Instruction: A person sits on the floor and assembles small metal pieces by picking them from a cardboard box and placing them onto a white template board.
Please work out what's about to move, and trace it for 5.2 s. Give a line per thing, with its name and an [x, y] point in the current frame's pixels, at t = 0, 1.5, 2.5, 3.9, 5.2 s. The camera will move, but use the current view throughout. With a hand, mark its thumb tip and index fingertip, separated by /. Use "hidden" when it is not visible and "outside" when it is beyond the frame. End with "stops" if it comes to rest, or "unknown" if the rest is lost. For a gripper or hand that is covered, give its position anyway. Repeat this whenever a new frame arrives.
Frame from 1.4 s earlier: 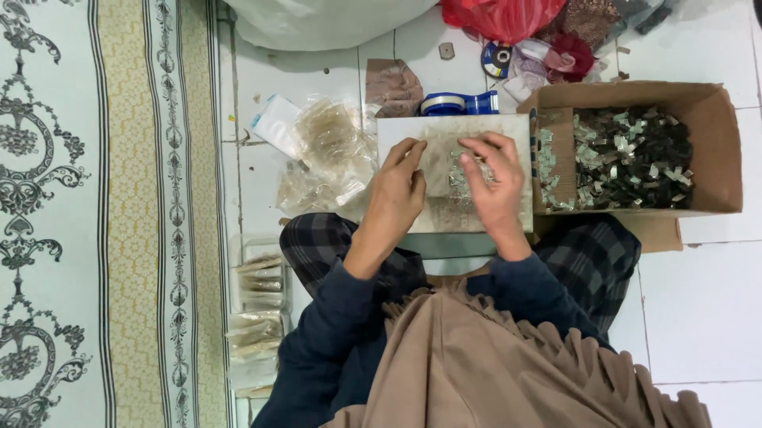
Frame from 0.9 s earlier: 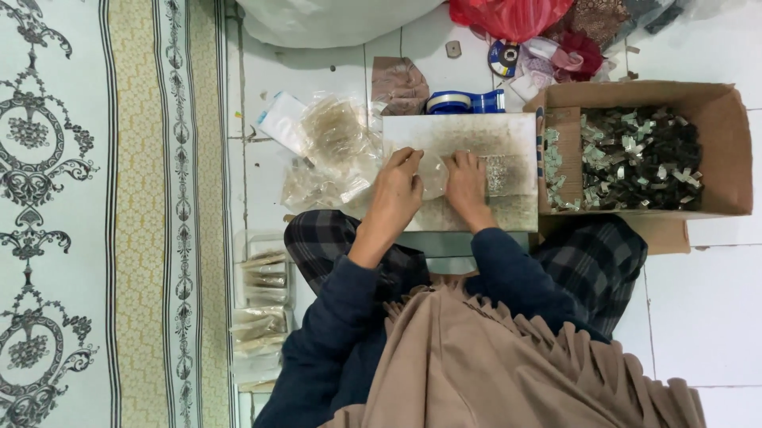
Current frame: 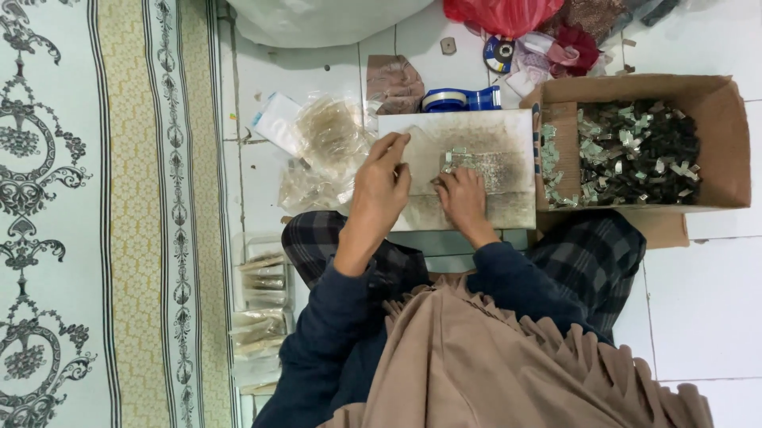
clear plastic bag: [418, 155] [426, 164] [461, 162] [440, 164] [422, 141]
left hand: [401, 166]/[407, 136] [409, 157]/[425, 151] [445, 157]/[456, 136] [427, 158]/[440, 133] [406, 140]/[416, 106]
right hand: [438, 187]/[442, 179] [449, 150]/[441, 141] [493, 148]/[499, 138] [467, 150]/[469, 141] [447, 182]/[441, 167]

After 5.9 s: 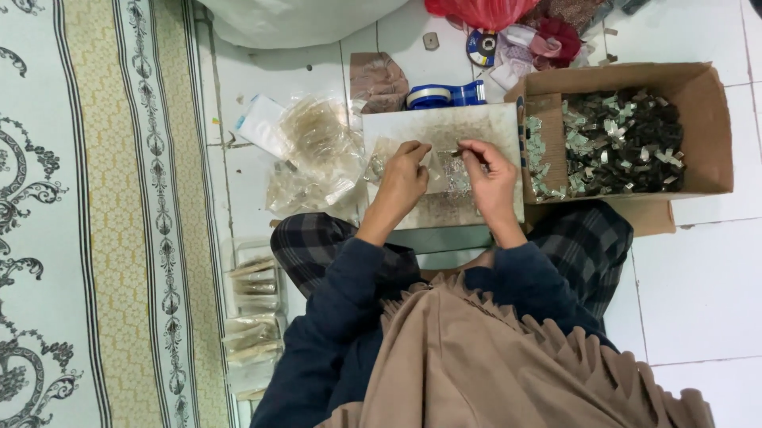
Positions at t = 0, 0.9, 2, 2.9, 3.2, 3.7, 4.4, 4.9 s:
clear plastic bag: [431, 169] [423, 175] [435, 160] [415, 152] [424, 161] [420, 158] [426, 157] [424, 151]
left hand: [421, 165]/[428, 145] [413, 170]/[420, 148] [427, 151]/[437, 124] [402, 153]/[406, 125] [409, 159]/[415, 129] [402, 157]/[406, 125] [409, 154]/[415, 124] [410, 148]/[410, 117]
right hand: [461, 154]/[455, 145] [462, 187]/[466, 172] [443, 150]/[447, 128] [432, 181]/[437, 176] [468, 149]/[464, 151] [461, 155]/[463, 141] [457, 180]/[463, 176] [435, 142]/[442, 134]

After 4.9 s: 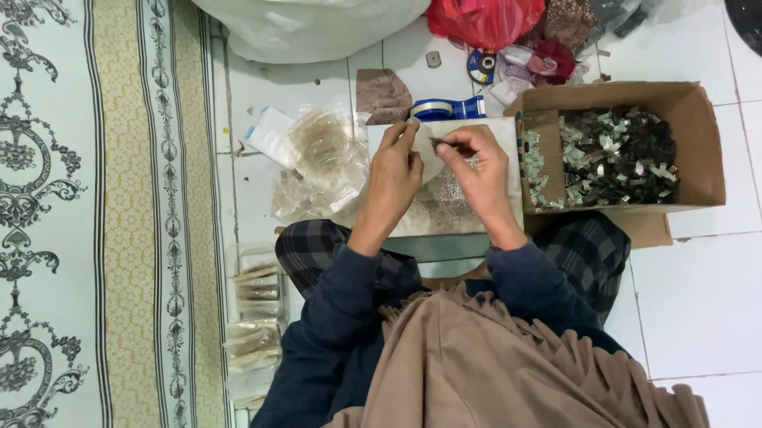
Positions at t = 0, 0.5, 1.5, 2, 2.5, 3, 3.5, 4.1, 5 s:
clear plastic bag: [427, 155] [424, 142] [431, 120] [459, 106] [462, 130] [452, 132] [456, 130] [459, 138] [432, 186]
left hand: [414, 152]/[415, 122] [409, 139]/[403, 104] [370, 159]/[369, 141] [424, 176]/[424, 184] [450, 197]/[453, 205] [444, 201]/[437, 204] [414, 187]/[412, 191] [442, 187]/[438, 183] [437, 200]/[443, 172]
right hand: [438, 145]/[445, 138] [412, 172]/[425, 141] [440, 126]/[438, 124] [460, 112]/[460, 109] [462, 118]/[462, 120] [458, 123]/[456, 120] [464, 123]/[463, 116] [453, 130]/[454, 122] [440, 233]/[425, 217]

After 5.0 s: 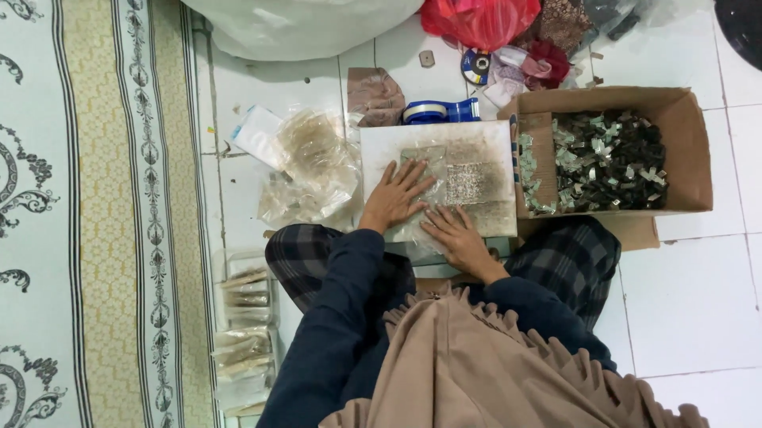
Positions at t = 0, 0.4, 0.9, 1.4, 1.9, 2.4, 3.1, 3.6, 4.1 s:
clear plastic bag: [425, 193] [427, 194] [422, 181] [421, 171] stops
left hand: [430, 206]/[436, 178] [422, 215]/[432, 195] [417, 212]/[405, 184] [420, 210]/[425, 186] [423, 209]/[422, 194] [413, 195]/[409, 191] [409, 200]/[413, 194] [409, 192]/[398, 196] [410, 194]/[414, 186]
right hand: [433, 240]/[418, 224] [437, 247]/[424, 227] [431, 189]/[439, 195] [424, 178]/[446, 176] [423, 215]/[430, 192] [431, 189]/[435, 183] [436, 198]/[436, 187] [434, 187]/[445, 186] [435, 194]/[438, 183]

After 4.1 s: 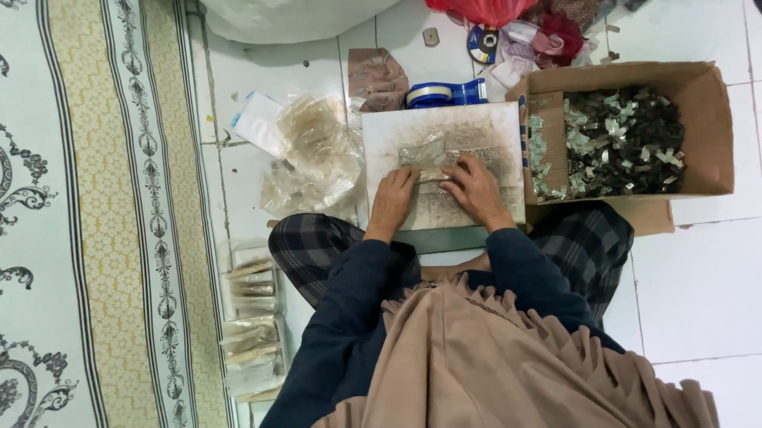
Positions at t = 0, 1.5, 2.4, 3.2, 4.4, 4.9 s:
left hand: [414, 183]/[418, 174] [415, 168]/[406, 171] [411, 174]/[423, 159] [421, 189]/[434, 161] stops
right hand: [440, 182]/[444, 170] [443, 159]/[446, 161] [440, 157]/[455, 155] [477, 95]/[470, 90] [498, 82]/[493, 71] [493, 86]/[493, 76]

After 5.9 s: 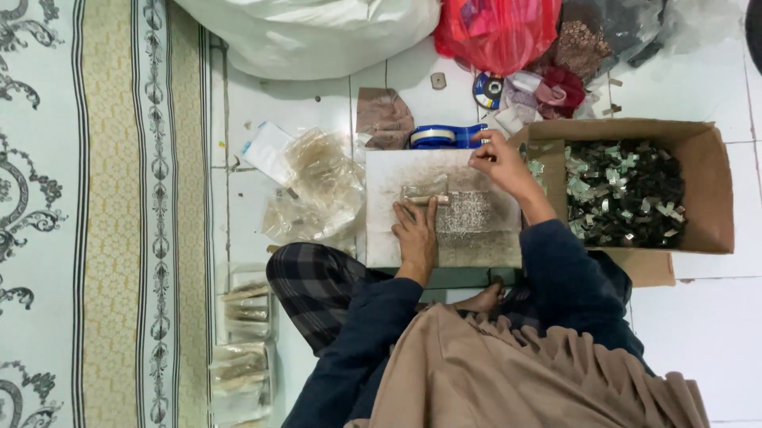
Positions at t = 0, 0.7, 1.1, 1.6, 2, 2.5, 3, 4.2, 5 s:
clear plastic bag: [425, 196] [413, 193] [418, 194] [430, 199] [407, 228] [289, 278] [241, 289] stops
brown cloth scrap: [385, 118] [385, 118] [385, 118] [385, 118] [385, 118] [385, 118] [385, 118] [385, 118] [405, 112]
left hand: [422, 222]/[436, 196] [426, 222]/[431, 200] [429, 224]/[435, 198] [416, 222]/[417, 198] [396, 244]/[392, 227] [279, 284]/[277, 276] [232, 288]/[233, 284] [387, 155]/[390, 143] [400, 129]/[396, 126]
right hand: [469, 163]/[473, 139] [428, 189]/[411, 176] [429, 194]/[430, 148] [438, 204]/[446, 186] [421, 223]/[422, 206] [304, 275]/[297, 266] [254, 281]/[252, 278] [395, 193]/[394, 180] [427, 172]/[425, 161]

